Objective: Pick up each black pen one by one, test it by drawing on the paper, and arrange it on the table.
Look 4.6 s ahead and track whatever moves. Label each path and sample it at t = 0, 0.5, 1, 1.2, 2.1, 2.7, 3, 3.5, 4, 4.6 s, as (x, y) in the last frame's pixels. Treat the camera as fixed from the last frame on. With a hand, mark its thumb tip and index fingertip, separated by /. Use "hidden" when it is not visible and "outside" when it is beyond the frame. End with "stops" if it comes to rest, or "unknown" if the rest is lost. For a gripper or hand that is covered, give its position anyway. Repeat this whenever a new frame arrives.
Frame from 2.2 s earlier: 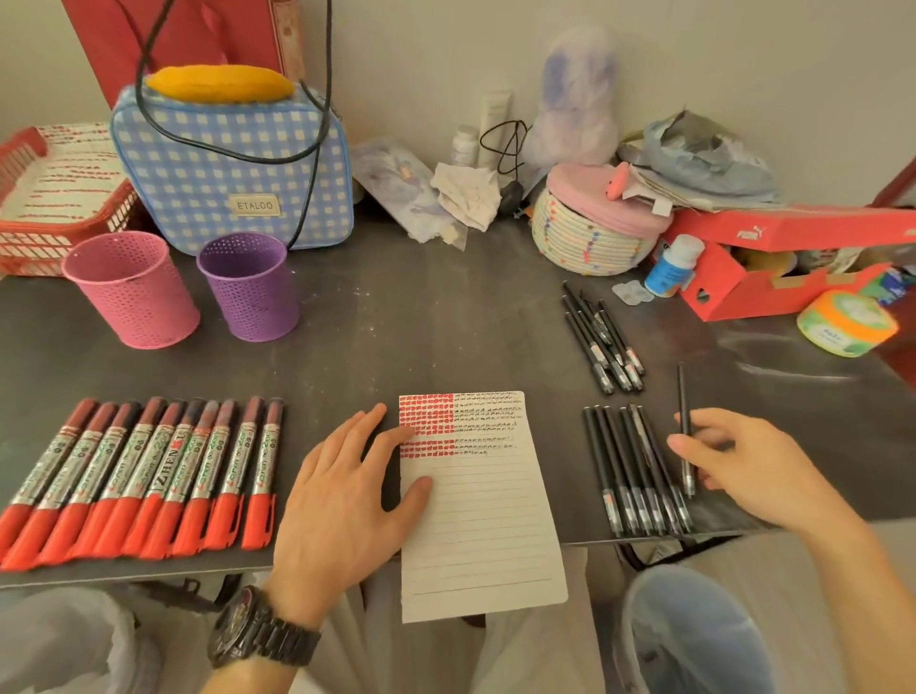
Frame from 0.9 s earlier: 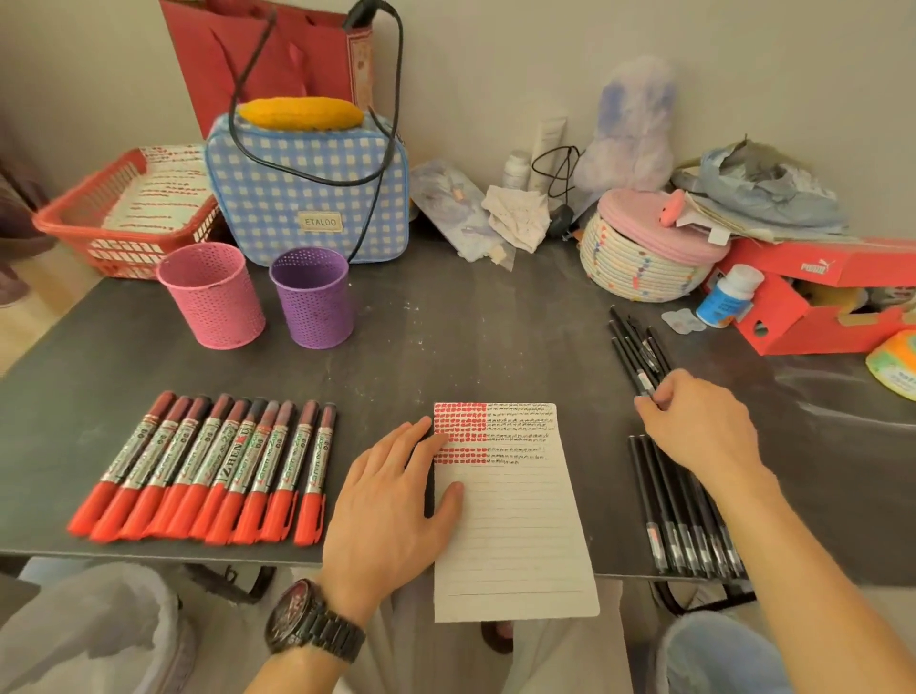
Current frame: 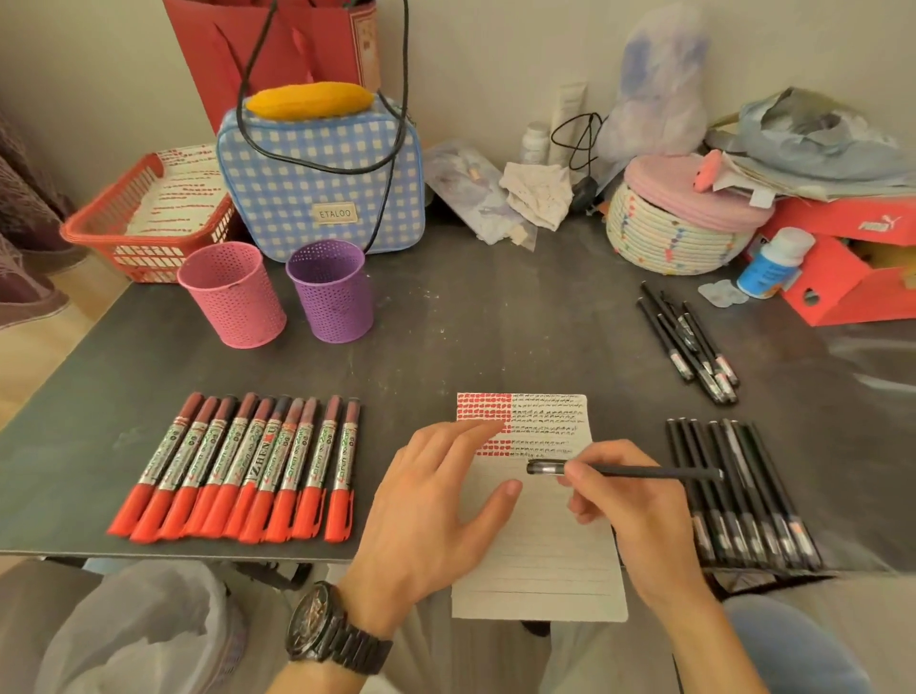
black pen: (624, 469) (617, 471) (624, 469) (645, 454) (610, 422) (607, 424) (607, 423) (632, 421) (634, 441) (606, 448)
left hand: (515, 476)/(500, 419) (560, 475)/(546, 470) (566, 485)/(520, 482) (539, 476)/(509, 468) (535, 480)/(499, 430) (535, 481)/(499, 429) (536, 480)/(499, 429) (535, 481)/(500, 430) (499, 430)/(507, 435) (510, 444)/(516, 409)
right hand: (569, 470)/(571, 472) (592, 462)/(576, 465) (626, 460)/(592, 455) (646, 446)/(609, 440) (563, 423)/(576, 447) (560, 424)/(575, 447) (562, 425)/(575, 447) (576, 403)/(592, 440) (604, 430)/(593, 423) (585, 441)/(577, 441)

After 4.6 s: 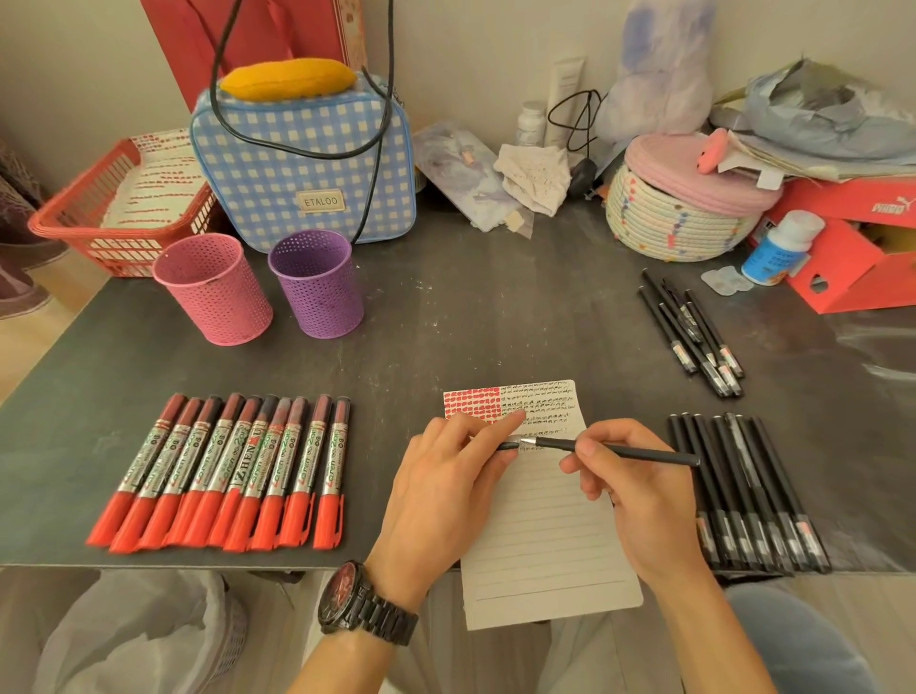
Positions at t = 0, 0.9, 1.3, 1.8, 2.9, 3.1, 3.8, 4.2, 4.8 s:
black pen: (607, 451) (574, 448) (792, 423) (822, 490) (802, 490) stops
black pen: (667, 331) (667, 331) (667, 331) (667, 331) (667, 331) (663, 328) (586, 431) (577, 466) (639, 435)
left hand: (506, 445)/(512, 407) (517, 455)/(523, 430) (515, 468)/(506, 430) (515, 470)/(507, 434) (507, 470)/(503, 429) (504, 472)/(502, 429) (535, 469)/(521, 427) (528, 467)/(496, 492) (541, 471)/(495, 461)
right hand: (584, 443)/(576, 442) (550, 447)/(544, 435) (763, 415)/(734, 420) (800, 483)/(810, 462) (684, 344)/(689, 335) (662, 344)/(679, 345) (555, 437)/(554, 433) (551, 464)/(530, 462) (618, 421)/(604, 436)

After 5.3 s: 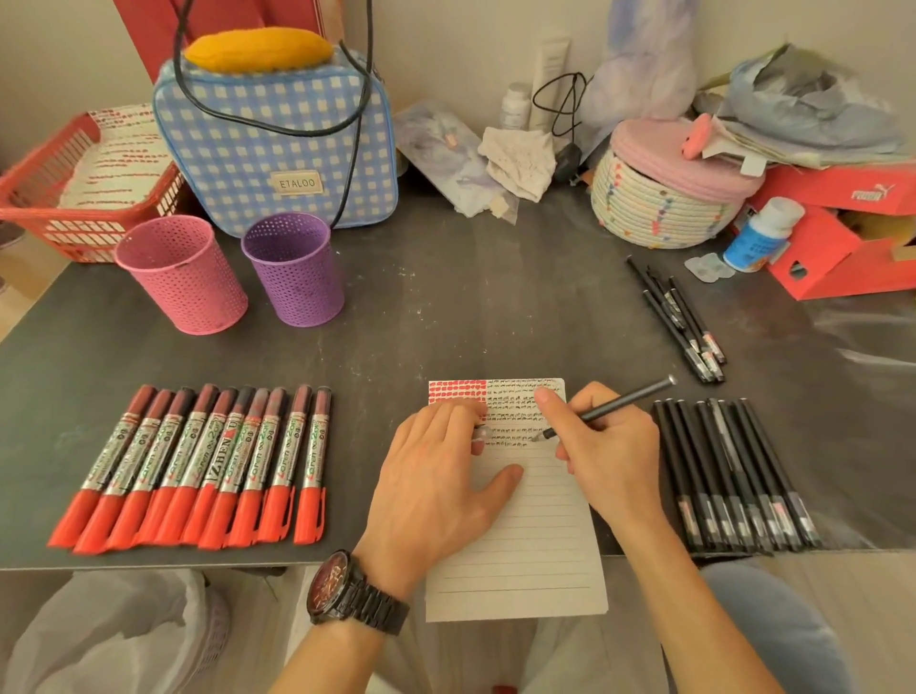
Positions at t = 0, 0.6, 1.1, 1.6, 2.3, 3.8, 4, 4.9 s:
black pen: (604, 409) (597, 409) (600, 410) (641, 407) (609, 432) (637, 410) (807, 388) (813, 476)
left hand: (518, 467)/(482, 441) (517, 468)/(481, 445) (516, 469)/(478, 448) (518, 465)/(479, 451) (475, 429)/(490, 390) (485, 450)/(480, 375) (490, 451)/(488, 405) (510, 468)/(498, 421)
right hand: (543, 388)/(561, 431) (546, 402)/(560, 434) (549, 401)/(560, 430) (585, 367)/(588, 412) (582, 420)/(566, 423) (601, 415)/(586, 404) (745, 396)/(734, 381) (803, 473)/(789, 453)

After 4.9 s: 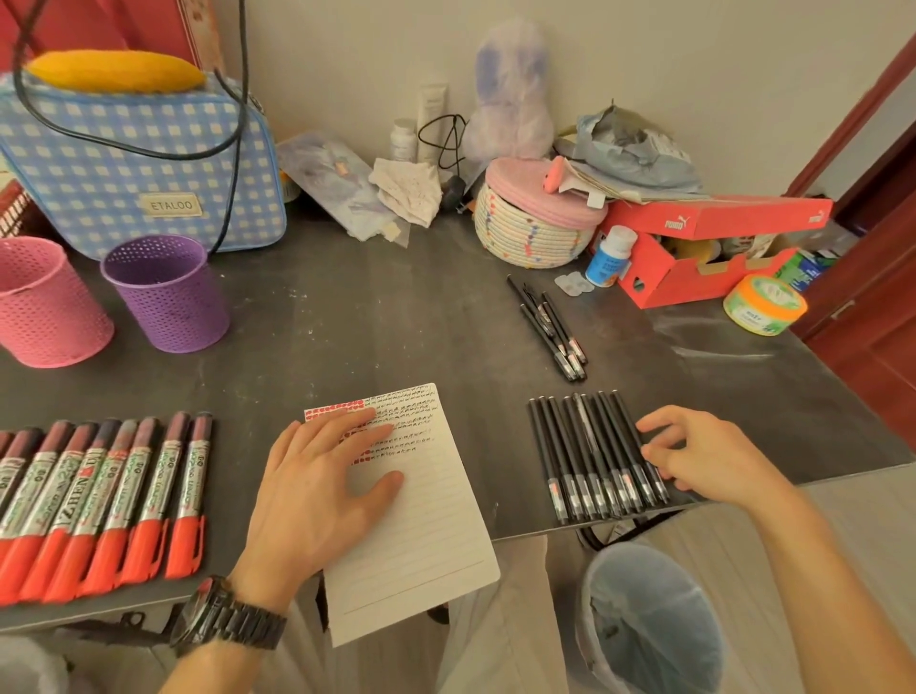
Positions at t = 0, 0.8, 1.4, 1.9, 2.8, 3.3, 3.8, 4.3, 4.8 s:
black pen: (547, 341) (536, 318) (538, 289) (441, 436) (505, 422) (490, 412) (477, 414) stops
left hand: (397, 471)/(390, 430) (396, 474)/(393, 428) (394, 473)/(393, 424) (409, 454)/(405, 431) (406, 465)/(374, 439) (401, 462)/(376, 428) stops
right hand: (645, 448)/(634, 432) (543, 323)/(557, 317) (520, 312)/(526, 310) (405, 437)/(404, 441) (479, 391)/(481, 409) (441, 387)/(452, 422) (436, 407)/(451, 438) stops

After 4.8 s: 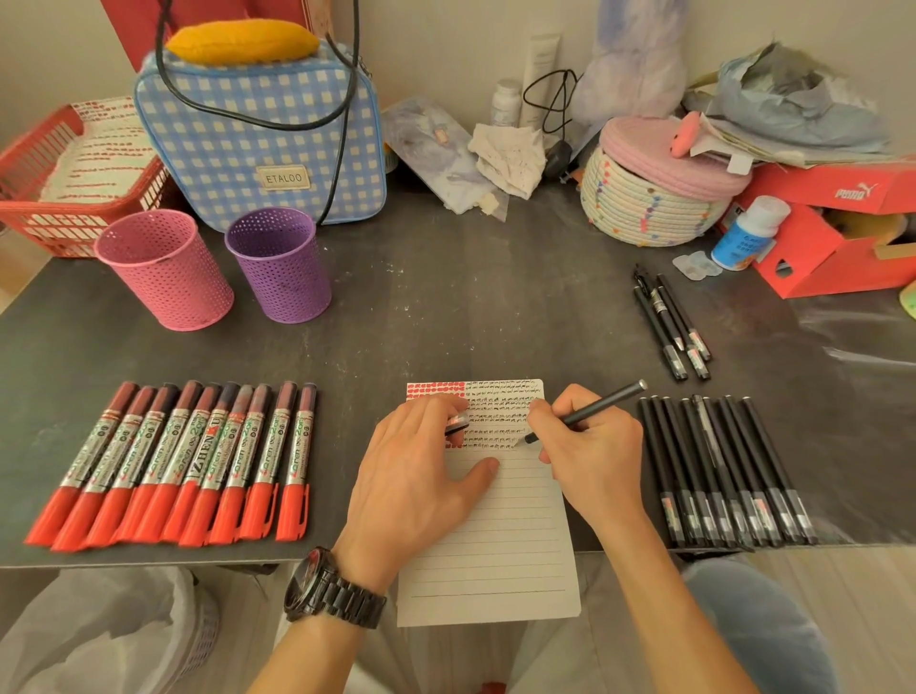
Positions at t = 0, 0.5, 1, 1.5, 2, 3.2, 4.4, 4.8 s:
black pen: (582, 414) (584, 412) (630, 415) outside outside outside outside (832, 556)
left hand: (494, 460)/(469, 412) (494, 460)/(469, 411) (487, 445)/(471, 415) outside outside outside outside/(579, 676) (584, 639)/(595, 562)
right hand: (535, 403)/(549, 436) (537, 404)/(551, 437) (588, 369)/(581, 416) outside outside outside (584, 687)/(573, 670) (756, 540)/(739, 508)

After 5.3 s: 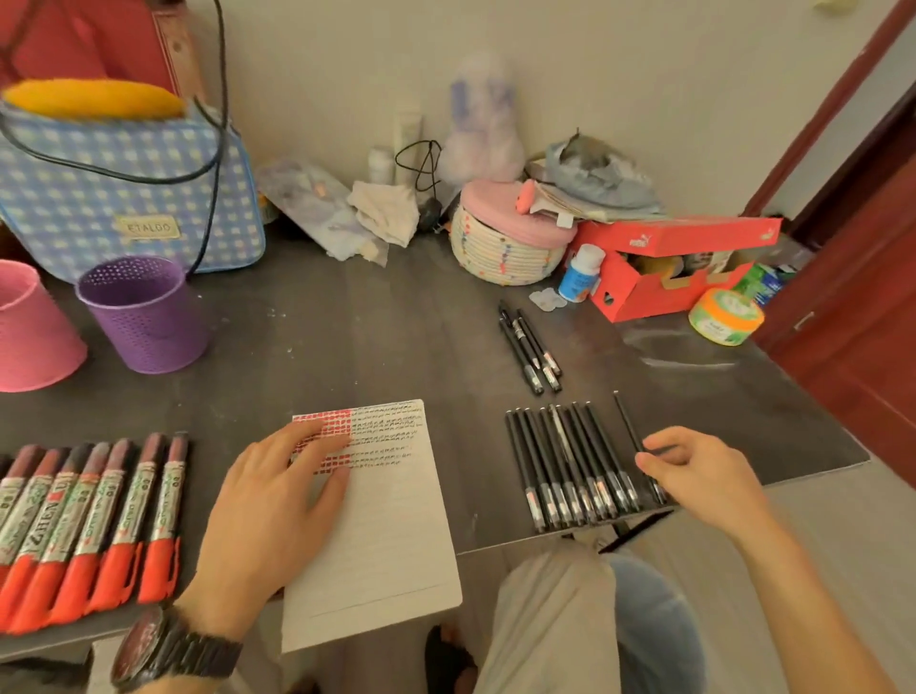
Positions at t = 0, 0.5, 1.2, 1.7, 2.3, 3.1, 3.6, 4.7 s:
black pen: (638, 445) (623, 454) stops
black pen: (521, 356) (521, 356) (513, 355) (452, 416) (456, 633) (522, 497) (465, 404) (456, 414)
left hand: (339, 475)/(340, 450) (338, 476)/(343, 450) (336, 467)/(340, 427) (332, 463)/(332, 414) (404, 623)/(419, 608) (312, 480)/(304, 506) (394, 488)/(358, 439) (395, 490)/(349, 469)
right hand: (632, 457)/(641, 452) (621, 457)/(620, 453) (512, 367)/(527, 372) (450, 443)/(431, 437) (428, 653)/(426, 620) (496, 481)/(478, 490) (417, 388)/(423, 415) (415, 414)/(425, 440)

